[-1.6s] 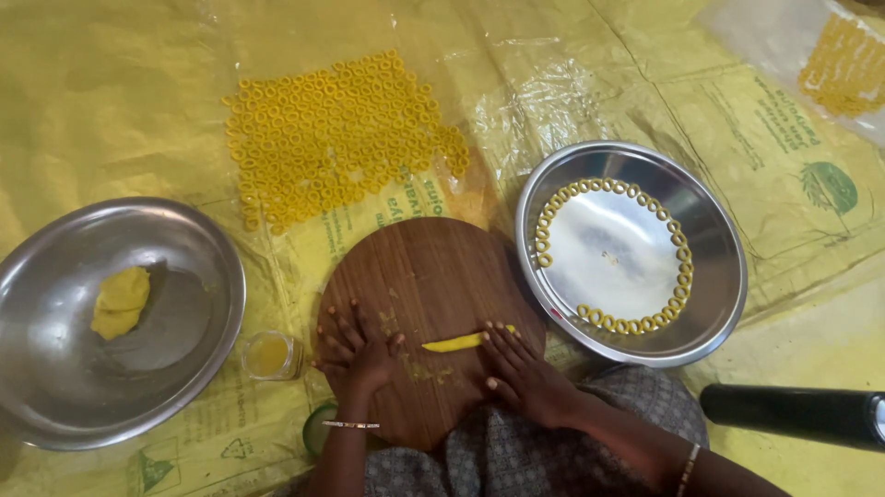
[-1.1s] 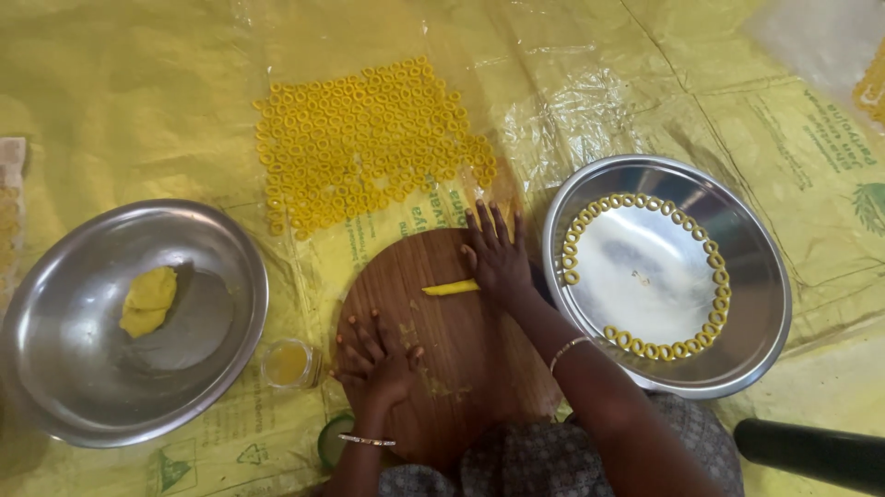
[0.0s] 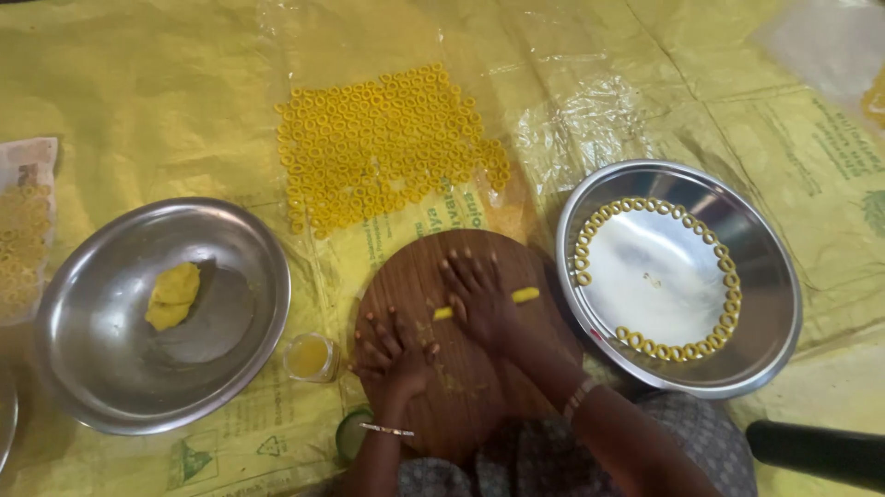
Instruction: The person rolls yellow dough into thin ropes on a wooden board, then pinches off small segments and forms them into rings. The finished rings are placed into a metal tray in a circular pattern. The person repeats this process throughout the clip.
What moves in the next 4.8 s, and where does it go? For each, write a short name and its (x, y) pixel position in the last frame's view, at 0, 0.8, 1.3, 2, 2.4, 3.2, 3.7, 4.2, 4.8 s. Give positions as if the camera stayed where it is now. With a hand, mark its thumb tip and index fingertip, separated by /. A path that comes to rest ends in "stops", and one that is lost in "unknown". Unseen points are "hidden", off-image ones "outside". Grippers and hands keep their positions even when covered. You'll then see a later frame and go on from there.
yellow dough rope: (487, 304) (474, 280) (501, 355) (486, 342) (491, 372) (492, 324) (472, 306) (470, 317) (487, 356)
left hand: (439, 341)/(393, 309) (437, 341)/(392, 309) (424, 325)/(389, 307) (425, 323)/(386, 304) (428, 325)/(388, 305) (434, 328)/(389, 307) stops
right hand: (453, 299)/(446, 263) (429, 265)/(418, 230) (473, 411)/(457, 376) (429, 383)/(421, 342) (454, 394)/(442, 358) (471, 327)/(475, 290) (458, 303)/(460, 260) (456, 308)/(446, 273) (484, 383)/(475, 341)

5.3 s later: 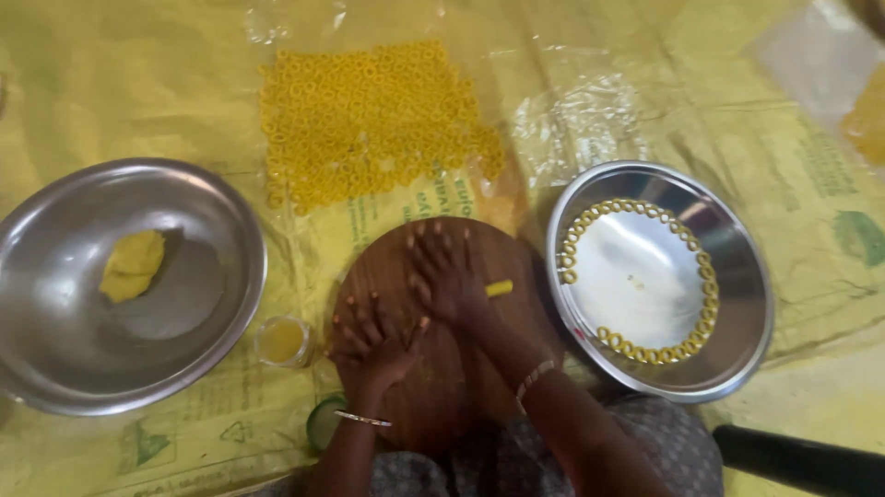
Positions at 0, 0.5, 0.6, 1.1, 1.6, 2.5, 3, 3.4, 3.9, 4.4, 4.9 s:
yellow dough rope: (473, 294) (477, 350) (478, 355) (455, 297) (465, 368) (468, 358) (466, 285) (477, 335) (473, 297) (477, 330) (471, 300)
right hand: (415, 279)/(413, 240) (437, 395)/(429, 352) (441, 408)/(432, 365) (406, 276)/(411, 236) (467, 403)/(460, 361) (489, 374)/(488, 330) (477, 247)/(481, 211) (499, 345)/(499, 300) (454, 277)/(449, 239) (475, 330)/(477, 290) (424, 284)/(413, 251)

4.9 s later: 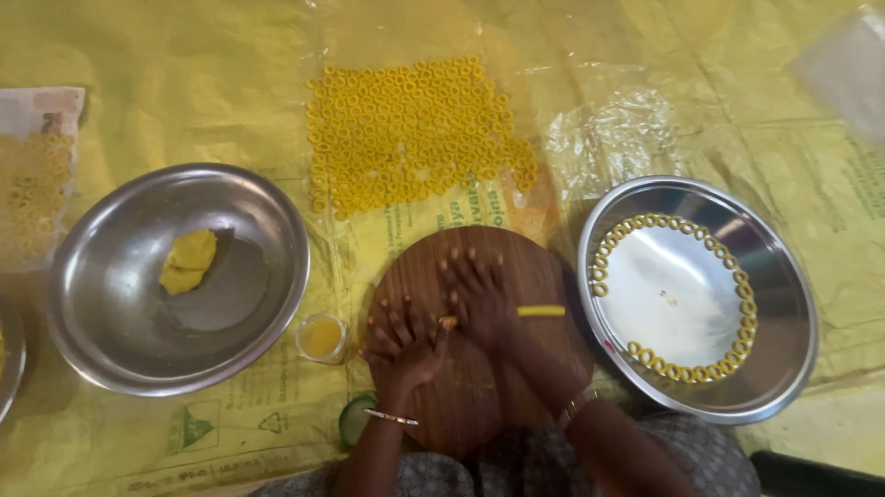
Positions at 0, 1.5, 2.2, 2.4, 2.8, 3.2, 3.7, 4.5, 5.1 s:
yellow dough rope: (502, 313) (497, 331) (500, 320) (496, 306) (500, 372) (492, 318) (494, 340) (486, 306) (493, 335)
right hand: (455, 295)/(446, 261) (424, 332)/(423, 293) (447, 293)/(442, 256) (453, 260)/(461, 226) (476, 373)/(478, 331) (476, 292)/(480, 255) (490, 346)/(503, 305) (508, 287)/(514, 251) (450, 356)/(451, 314)

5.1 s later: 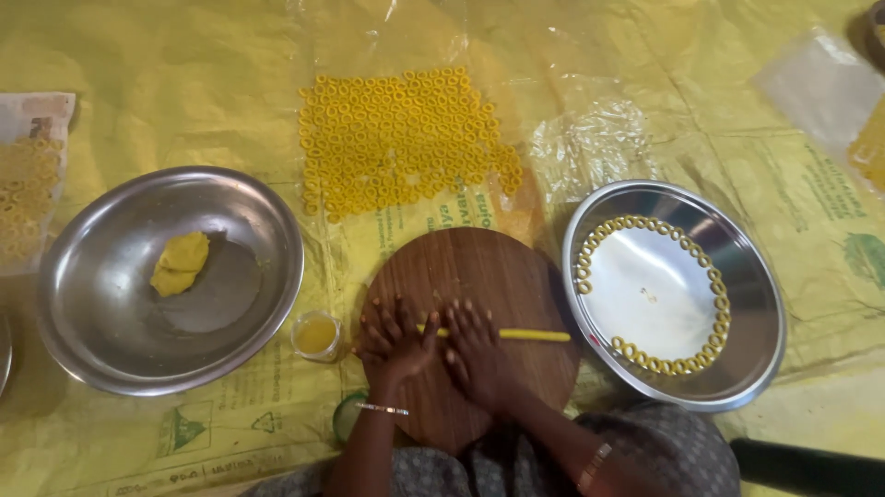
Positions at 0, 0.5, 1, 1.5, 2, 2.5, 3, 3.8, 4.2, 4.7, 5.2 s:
yellow dough rope: (491, 333) (488, 310) (502, 348) (517, 316) (525, 342) (526, 319) (532, 348) (573, 342) (572, 341) (560, 334) (549, 334)
left hand: (438, 318)/(398, 295) (431, 319)/(394, 298) (450, 345)/(419, 309) (470, 315)/(434, 270) (452, 367)/(425, 311) (454, 352)/(427, 296) (449, 386)/(425, 318) (451, 386)/(431, 313) (450, 380)/(430, 314) (441, 379)/(427, 312) (448, 385)/(426, 321)
right hand: (449, 354)/(449, 313) (439, 319)/(446, 278) (526, 347)/(535, 310) (525, 343)/(542, 308) (519, 337)/(536, 303) (518, 339)/(536, 303) (507, 351)/(523, 309) outside/(516, 448) (529, 472)/(500, 429) (527, 386)/(512, 378) (511, 396)/(501, 391)

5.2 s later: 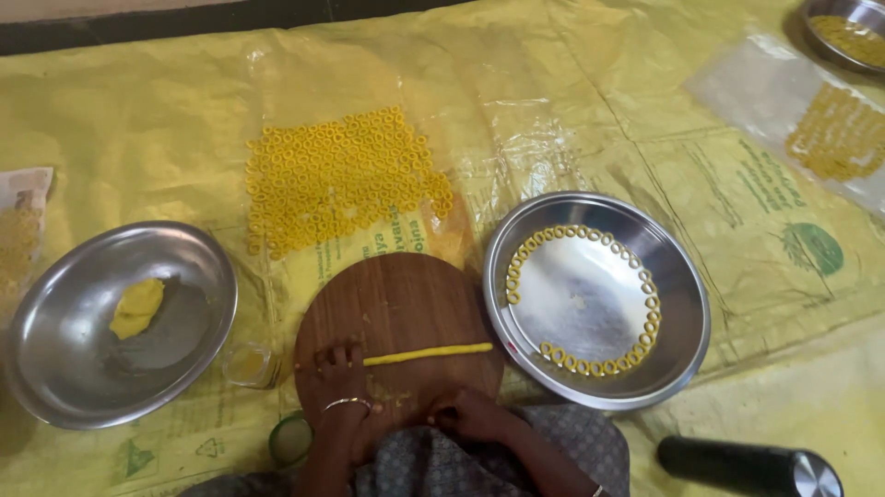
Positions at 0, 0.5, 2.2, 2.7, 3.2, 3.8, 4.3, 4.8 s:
yellow dough rope: (407, 356) (388, 370) (450, 339) (450, 339) (450, 339) (450, 339) (450, 339) (428, 362)
left hand: (374, 413)/(352, 351) (372, 413)/(351, 344) (385, 366)/(340, 345) (468, 384)/(469, 358) (466, 431)/(466, 407) (477, 418)/(473, 405) (401, 428)/(396, 436) (393, 430)/(345, 372)
right hand: (437, 422)/(430, 417) (487, 496)/(484, 483) (577, 369)/(582, 353) unknown

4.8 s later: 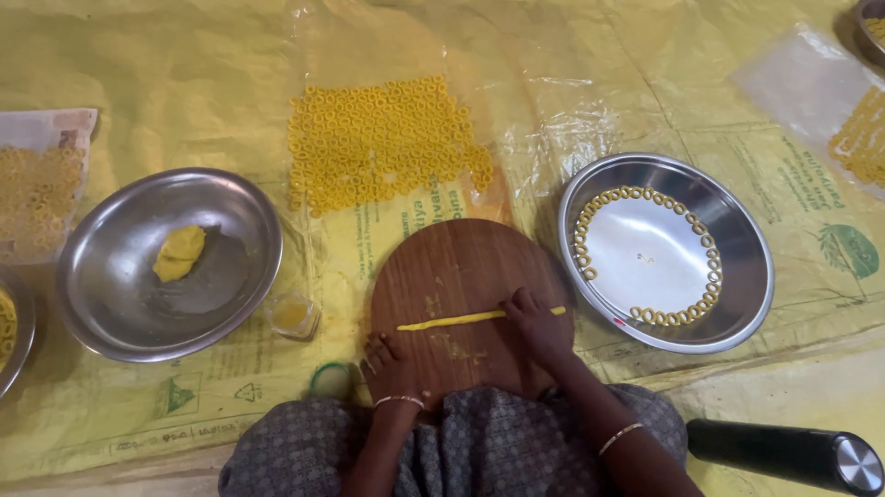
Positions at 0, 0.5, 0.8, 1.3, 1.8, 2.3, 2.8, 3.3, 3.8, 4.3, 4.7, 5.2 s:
yellow dough rope: (483, 316) (460, 307) (461, 306) (449, 300) (440, 295) (440, 282) (455, 289) (469, 288) (466, 286) (464, 279) (467, 283) (467, 287)
left hand: (424, 393)/(380, 335) (413, 372)/(375, 333) (419, 373)/(379, 334) (417, 394)/(380, 334) (411, 373)/(387, 337) (417, 366)/(378, 331) (416, 363)/(377, 332) (426, 364)/(384, 334) (427, 375)/(389, 335) (417, 369)/(384, 332) (420, 354)/(386, 328) (427, 362)/(388, 329)
right hand: (514, 323)/(503, 307) (510, 307)/(503, 292) (509, 306)/(504, 289) (476, 307)/(470, 290) (466, 303)/(458, 288) (484, 283)/(475, 268) (529, 295)/(519, 273) (434, 342)/(427, 309) (423, 345)/(415, 314) (401, 329)/(389, 297) (415, 335)/(399, 304) (416, 338)/(405, 307)

